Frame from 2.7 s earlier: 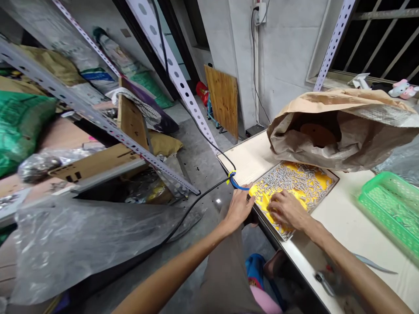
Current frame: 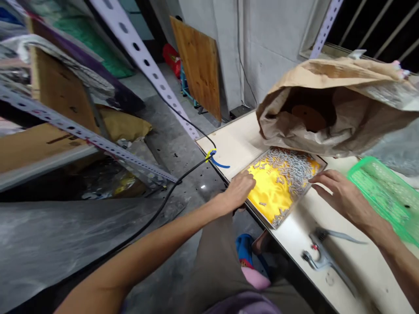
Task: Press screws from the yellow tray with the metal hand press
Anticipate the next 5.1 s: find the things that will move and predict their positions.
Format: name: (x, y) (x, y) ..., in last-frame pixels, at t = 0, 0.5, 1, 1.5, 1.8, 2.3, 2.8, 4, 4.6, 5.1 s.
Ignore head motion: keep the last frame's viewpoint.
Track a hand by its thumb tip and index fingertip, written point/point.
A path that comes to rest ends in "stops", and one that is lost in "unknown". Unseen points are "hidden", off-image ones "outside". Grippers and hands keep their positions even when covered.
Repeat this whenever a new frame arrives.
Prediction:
metal hand press pliers: (327, 256) (325, 251) (322, 252) (320, 250) (318, 249) (312, 248) (317, 252) (312, 246) (321, 254) (323, 259)
small silver screw: hidden (293, 228) (310, 249) (307, 248) (306, 248) (305, 253) hidden hidden hidden hidden
left hand: (252, 185)/(250, 192) (291, 227)/(292, 228) (305, 247)/(306, 252) (302, 250)/(303, 254) (300, 253)/(302, 257) (301, 259)/(302, 263) (316, 259)/(311, 249) (336, 299)/(342, 288) (299, 257)/(297, 253) (260, 201)/(259, 203)
right hand: (314, 185)/(307, 183) (348, 282)/(337, 274) (347, 279)/(341, 287) (344, 280)/(337, 283) (346, 284)/(337, 283) (326, 274)/(334, 236) (328, 267)/(332, 252) (348, 251)/(343, 247) (302, 242)/(299, 245) outside/(407, 211)

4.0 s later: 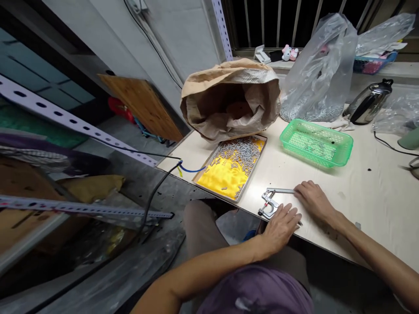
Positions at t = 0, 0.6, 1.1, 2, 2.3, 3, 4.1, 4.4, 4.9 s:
metal hand press pliers: (277, 201) (277, 201) (279, 204) (279, 204) (276, 203) (278, 202) (275, 203) (283, 206) (290, 205)
small silver screw: hidden hidden hidden (239, 179) (263, 201) (265, 206) (263, 207) hidden hidden
left hand: (297, 226)/(301, 217) (254, 209)/(258, 209) (224, 187)/(225, 190) (244, 180)/(239, 182) (261, 202)/(262, 204) (263, 208)/(263, 210) (265, 211)/(261, 215) (281, 214)/(283, 201) (289, 214)/(288, 202)
right hand: (297, 190)/(297, 190) (257, 199)/(258, 203) (317, 144)/(316, 142) (243, 157)/(240, 156) (283, 208)/(284, 210) (286, 211)/(285, 216) (283, 213)/(284, 194) (285, 212)/(284, 198) (292, 211)/(293, 202)

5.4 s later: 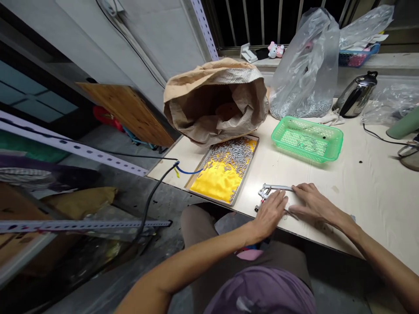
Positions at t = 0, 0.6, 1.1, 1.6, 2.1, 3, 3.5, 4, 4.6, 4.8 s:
metal hand press pliers: (275, 196) (270, 200) (268, 198) (262, 199) (262, 199) (270, 199) stops
small silver screw: hidden hidden hidden hidden (219, 178) (258, 200) (259, 203) stops
left hand: (285, 209)/(288, 198) (284, 229)/(288, 223) (232, 191)/(233, 194) (227, 184)/(228, 185) (222, 178)/(220, 181) (258, 202)/(255, 204) (257, 204)/(256, 205) (255, 211)/(254, 212) stops
right hand: (289, 205)/(288, 190) (256, 203)/(258, 205) (252, 192)/(252, 196) (270, 148)/(267, 150) (214, 173)/(220, 180) (280, 208)/(277, 206) (281, 206)/(280, 211) (280, 208)/(279, 212) stops

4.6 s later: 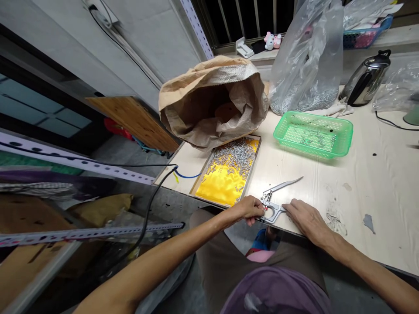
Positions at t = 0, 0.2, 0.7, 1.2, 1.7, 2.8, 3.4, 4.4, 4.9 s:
metal hand press pliers: (276, 202) (276, 203) (276, 203) (284, 202) (289, 206) (274, 200) stops
left hand: (264, 215)/(262, 215) (264, 214)/(262, 215) (268, 214)/(261, 215) (282, 213)/(284, 198) (288, 210)/(284, 204) (245, 204)/(249, 202) (238, 189)/(239, 193) (266, 210)/(265, 213) (266, 212)/(265, 215)
right hand: (289, 211)/(284, 209) (290, 212)/(284, 212) (288, 213)/(286, 184) (291, 212)/(288, 194) (294, 208)/(295, 210) (253, 200)/(252, 203) (288, 192)/(289, 195) (288, 207)/(288, 211) (289, 214)/(285, 183)

